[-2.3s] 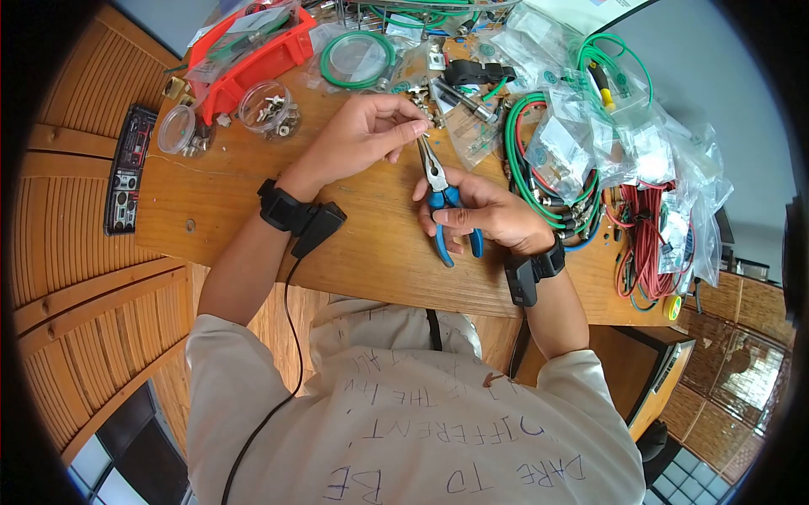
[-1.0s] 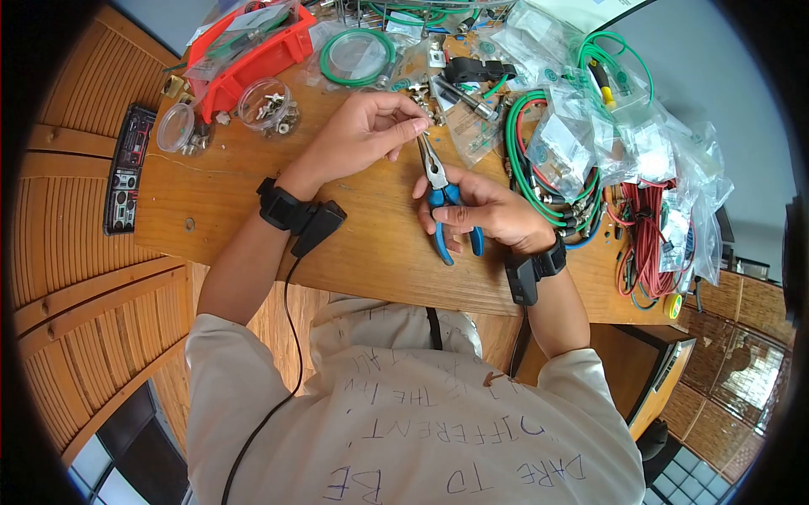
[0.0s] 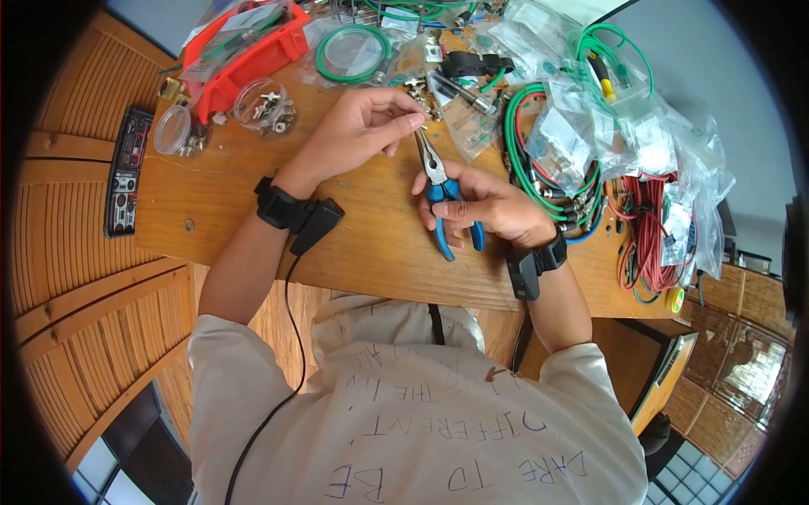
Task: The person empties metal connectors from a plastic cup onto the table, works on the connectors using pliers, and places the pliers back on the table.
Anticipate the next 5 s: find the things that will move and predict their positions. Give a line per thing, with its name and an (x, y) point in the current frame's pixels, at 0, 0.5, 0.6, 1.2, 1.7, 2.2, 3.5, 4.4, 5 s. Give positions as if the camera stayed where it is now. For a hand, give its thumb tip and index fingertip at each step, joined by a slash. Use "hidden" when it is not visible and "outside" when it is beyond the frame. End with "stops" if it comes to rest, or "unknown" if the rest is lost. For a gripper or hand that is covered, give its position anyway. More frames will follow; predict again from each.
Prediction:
left hand: (420, 121)/(424, 121) (418, 121)/(424, 119) (417, 121)/(424, 119) (410, 107)/(421, 108) (414, 113)/(421, 111) (416, 118)/(422, 112) (415, 112)/(422, 109) (417, 120)/(422, 115) (417, 122)/(422, 116)

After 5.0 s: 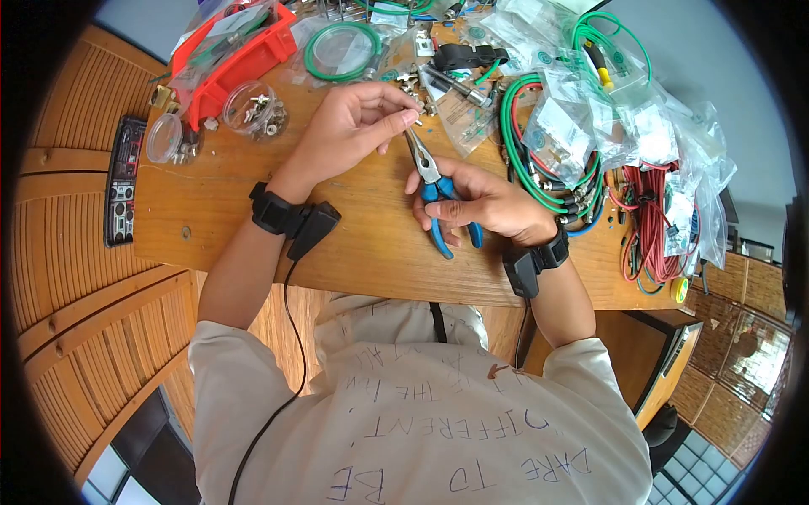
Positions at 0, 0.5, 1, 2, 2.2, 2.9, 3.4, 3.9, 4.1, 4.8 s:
blue-handled needle-nose pliers: (434, 182) (436, 177) (434, 180) (436, 179) (437, 179) (439, 179) (438, 179) (447, 185) (447, 186) (453, 192)
small metal connector: (417, 121) (406, 102) (411, 121) (416, 113) (413, 114) (411, 111) (413, 113) (397, 92) (402, 107) hidden
left hand: (409, 118)/(414, 112) (406, 112)/(414, 103) (406, 112)/(410, 108) (409, 116)/(419, 109) (411, 121)/(422, 112) (408, 116)/(415, 107) (404, 118)/(413, 105) (392, 92)/(395, 85) (401, 107)/(399, 100) (423, 124)/(406, 114)
right hand: (430, 213)/(411, 196) (430, 205)/(414, 189) (429, 203)/(410, 186) (432, 202)/(407, 186) (432, 202)/(410, 190) (434, 198)/(419, 192) (434, 198)/(417, 191) (441, 208)/(422, 199) (442, 210)/(424, 201) (451, 218)/(430, 207)

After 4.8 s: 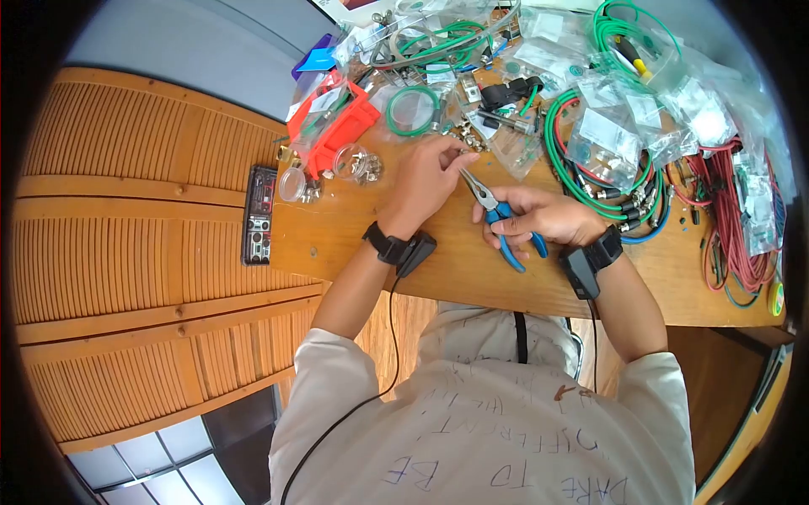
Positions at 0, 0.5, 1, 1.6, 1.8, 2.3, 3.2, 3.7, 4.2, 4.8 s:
left hand: (474, 159)/(462, 154) (486, 167)/(471, 157) (480, 169)/(471, 156) (394, 155)/(389, 139) (444, 154)/(449, 132) (461, 137)/(462, 131) (443, 153)/(447, 151) (450, 155)/(458, 154) (453, 159)/(465, 153) (446, 147)/(460, 139)

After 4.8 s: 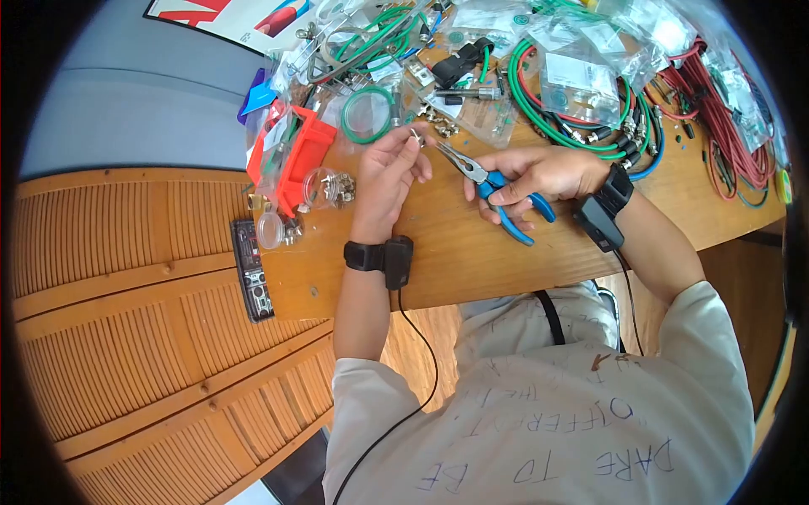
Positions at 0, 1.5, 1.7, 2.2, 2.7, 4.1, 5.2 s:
left hand: (413, 138)/(425, 126) (431, 145)/(440, 134) (427, 146)/(437, 134) (425, 142)/(434, 132) (425, 145)/(435, 131) (438, 159)/(439, 144) (404, 159)/(393, 137)

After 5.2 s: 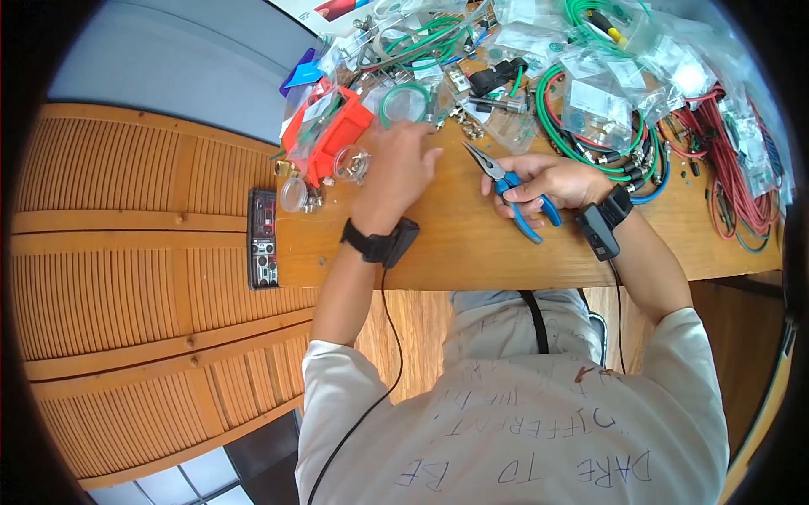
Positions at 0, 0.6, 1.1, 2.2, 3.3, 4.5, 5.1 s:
left hand: (433, 150)/(426, 128) (460, 140)/(456, 112) (467, 134)/(469, 117) (448, 128)/(457, 122) (451, 131)/(458, 124) (458, 134)/(467, 128) (457, 135)/(465, 125)

